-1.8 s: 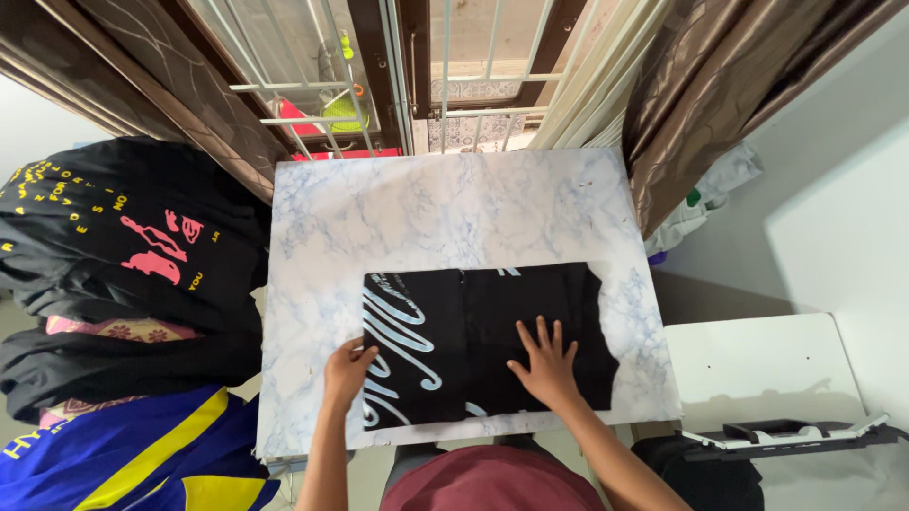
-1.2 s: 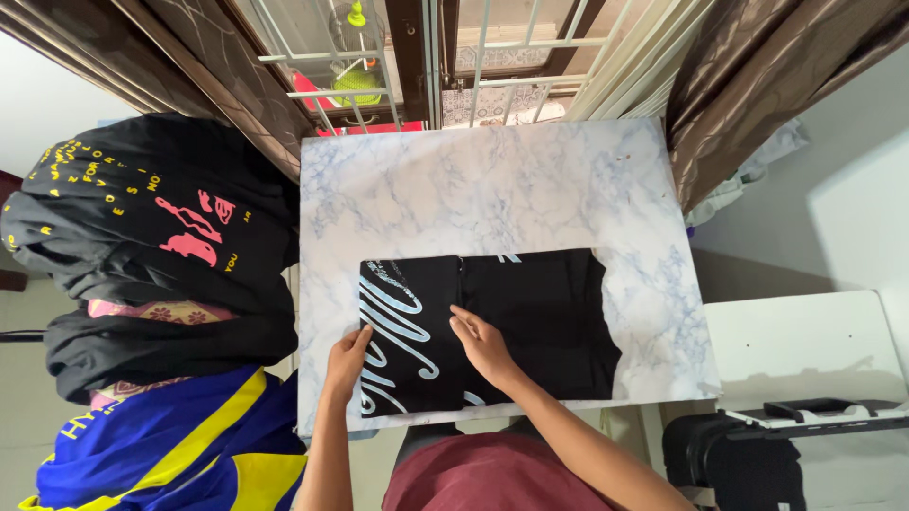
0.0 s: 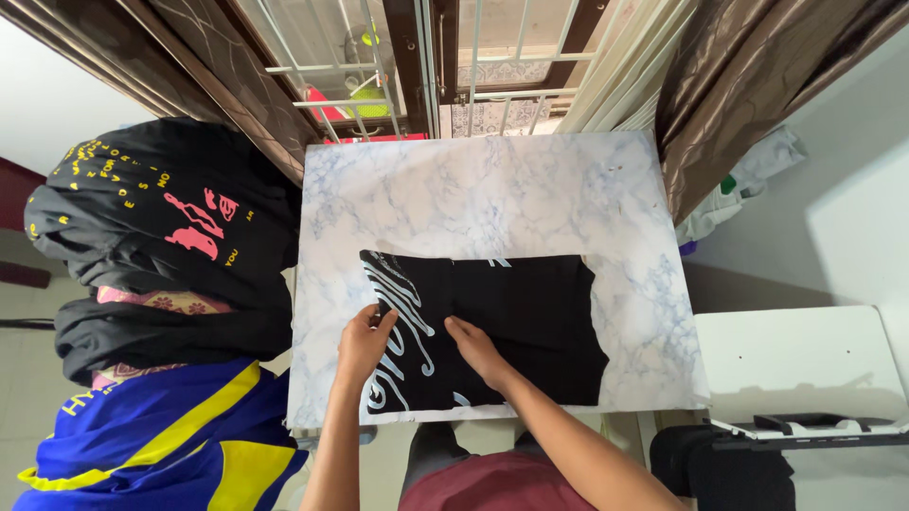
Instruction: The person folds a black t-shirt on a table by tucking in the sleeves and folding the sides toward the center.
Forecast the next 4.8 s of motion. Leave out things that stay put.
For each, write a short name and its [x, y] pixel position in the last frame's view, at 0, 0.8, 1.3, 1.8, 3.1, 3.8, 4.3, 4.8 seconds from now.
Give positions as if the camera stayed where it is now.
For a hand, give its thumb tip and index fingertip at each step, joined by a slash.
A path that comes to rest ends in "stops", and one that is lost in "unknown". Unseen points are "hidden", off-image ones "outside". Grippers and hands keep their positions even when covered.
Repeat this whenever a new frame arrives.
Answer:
black t-shirt with light blue script lettering: [480, 332] [536, 327] [541, 324] [542, 324] [540, 323] [534, 324] [532, 319] [545, 321]
left hand: [394, 312]/[388, 310] [495, 311]/[477, 298] [562, 323]/[543, 306] [588, 329]/[574, 312] [579, 253]/[574, 244] [584, 251]/[573, 245] [582, 259]/[570, 238] [581, 255]/[567, 245]
right hand: [449, 323]/[447, 319] [509, 290]/[488, 276] [584, 297]/[557, 290] [610, 311]/[590, 306] [589, 394]/[594, 395] [592, 397]/[590, 397] [587, 389]/[600, 388] [591, 378]/[598, 382]

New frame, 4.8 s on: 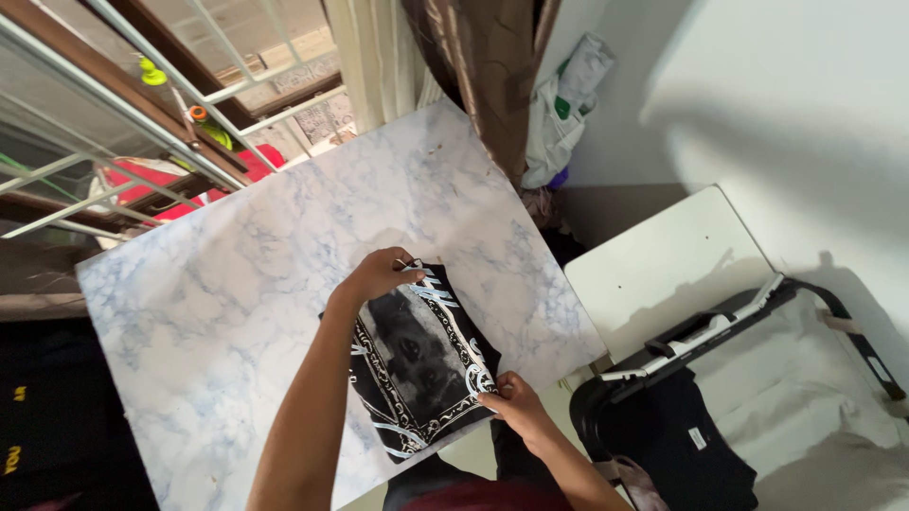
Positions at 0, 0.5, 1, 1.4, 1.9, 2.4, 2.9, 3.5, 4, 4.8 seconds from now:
black t-shirt with light blue script lettering: [415, 358] [363, 315] [280, 268] [334, 343] [345, 368] [354, 362] [389, 355] [388, 398] stops
left hand: [423, 275]/[411, 266] [264, 307]/[266, 291] [193, 312]/[186, 292] [264, 431]/[266, 411] [325, 445]/[336, 430] [434, 419]/[422, 384] [357, 412]/[343, 389] [371, 398]/[359, 406] [380, 400]/[374, 399] [375, 394]/[369, 385]
right hand: [480, 396]/[491, 392] [460, 327]/[460, 313] [376, 260]/[364, 242] [434, 360]/[417, 349] [410, 360]/[400, 355] [372, 354]/[340, 352] [418, 361]/[413, 349] [402, 401]/[400, 398] [384, 376]/[387, 379] [387, 367]/[392, 377]

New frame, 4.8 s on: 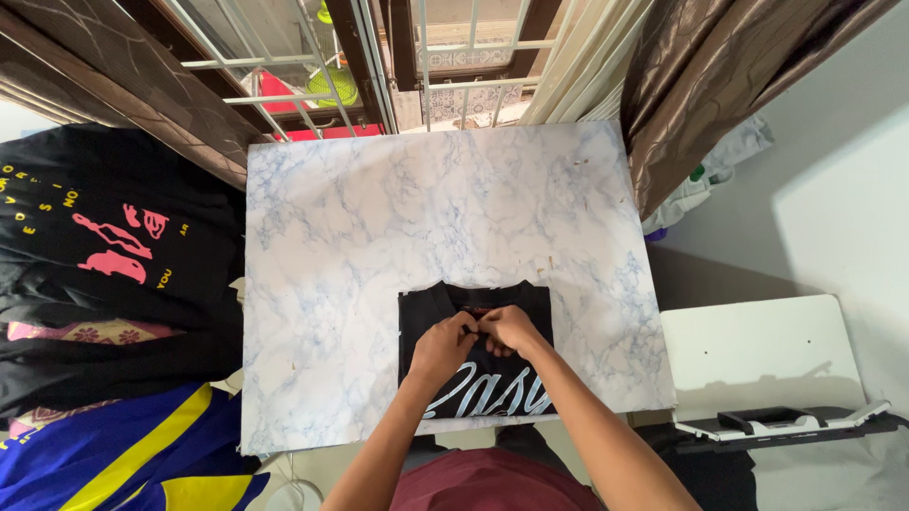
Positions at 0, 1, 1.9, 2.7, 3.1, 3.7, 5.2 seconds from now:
black t-shirt with light blue script lettering: [476, 353] [479, 350] [473, 327] stops
left hand: [473, 338]/[470, 329] [420, 306]/[414, 284] [404, 281]/[393, 267] [409, 273]/[402, 268] [402, 272]/[396, 269] [444, 334]/[433, 307] [445, 307]/[418, 281]
right hand: [479, 322]/[479, 332] [546, 293]/[558, 290] [534, 278]/[544, 271] [532, 275]/[540, 278] [536, 272]/[546, 273] [458, 347]/[460, 316] [515, 324]/[537, 292]

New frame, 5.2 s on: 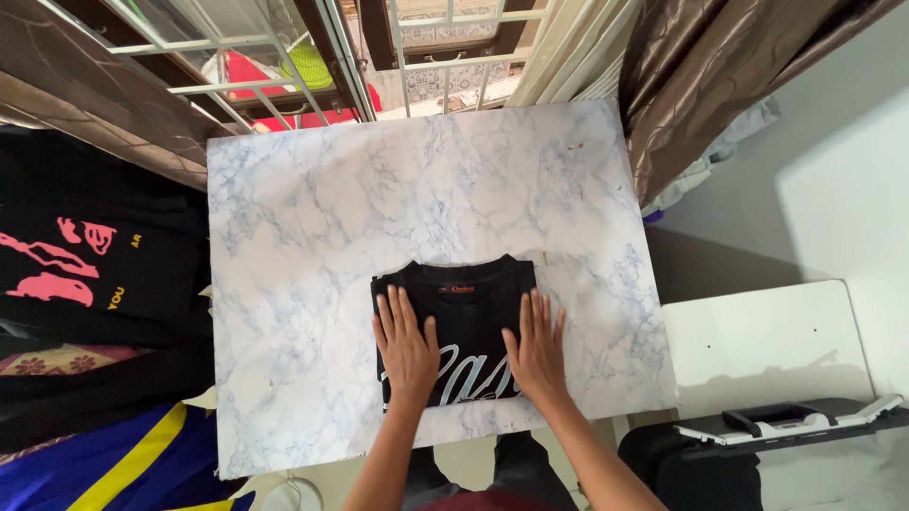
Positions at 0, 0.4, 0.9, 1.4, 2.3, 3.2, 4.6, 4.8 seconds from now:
left hand: [431, 317]/[400, 290] [419, 284]/[399, 250] [419, 283]/[393, 250] [417, 283]/[394, 251] [468, 274]/[450, 241] [409, 264]/[394, 234] [376, 379]/[373, 373] [395, 381]/[384, 383]
right hand: [506, 331]/[528, 296] [485, 285]/[505, 249] [480, 285]/[502, 245] [480, 285]/[502, 245] [476, 289]/[504, 243] [469, 296]/[506, 243] [459, 358]/[458, 350] [394, 361]/[405, 361]

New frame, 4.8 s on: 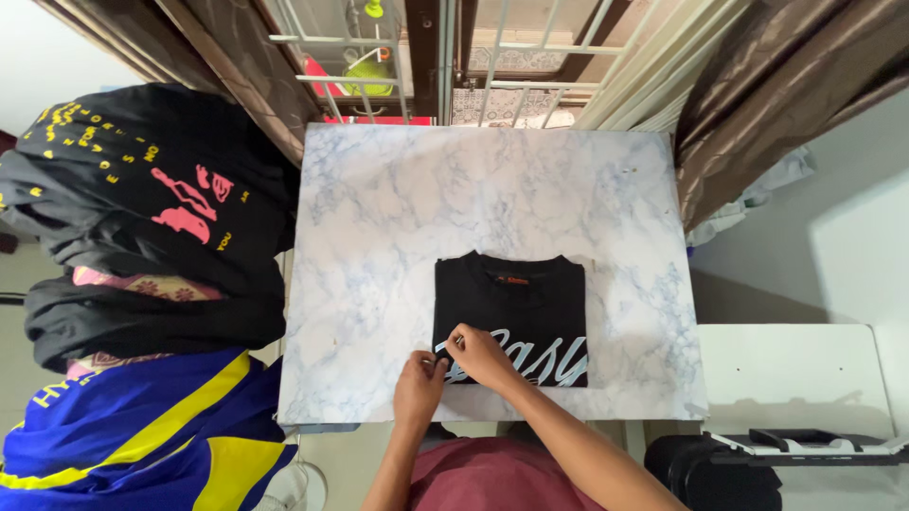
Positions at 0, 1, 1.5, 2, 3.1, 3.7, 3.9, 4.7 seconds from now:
left hand: [444, 360]/[432, 362] [446, 352]/[440, 355] [427, 355]/[430, 349] [444, 336]/[433, 335] [450, 342]/[446, 308] stops
right hand: [447, 341]/[455, 344] [452, 336]/[463, 339] [456, 337]/[470, 332] [455, 340]/[470, 335] [458, 341]/[470, 337] [455, 339]/[468, 340] stops

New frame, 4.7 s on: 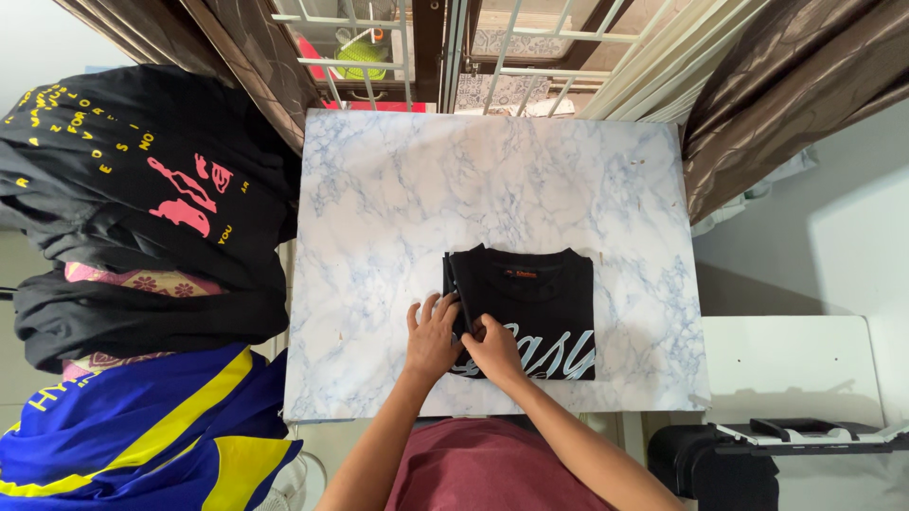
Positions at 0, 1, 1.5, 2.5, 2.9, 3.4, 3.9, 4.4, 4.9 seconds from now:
left hand: [463, 340]/[457, 304] [451, 265]/[441, 265] [448, 278]/[442, 261] [494, 329]/[466, 300] [590, 342]/[575, 341] [579, 337]/[564, 337] [584, 332]/[565, 331] [563, 320]/[544, 301] [565, 328]/[549, 305]
right hand: [465, 335]/[473, 333] [460, 352]/[459, 309] [451, 368]/[454, 310] [582, 362]/[598, 329] [612, 356]/[606, 347] [593, 340]/[586, 331] [575, 337]/[561, 335] [579, 351]/[571, 347] [578, 332]/[592, 323]

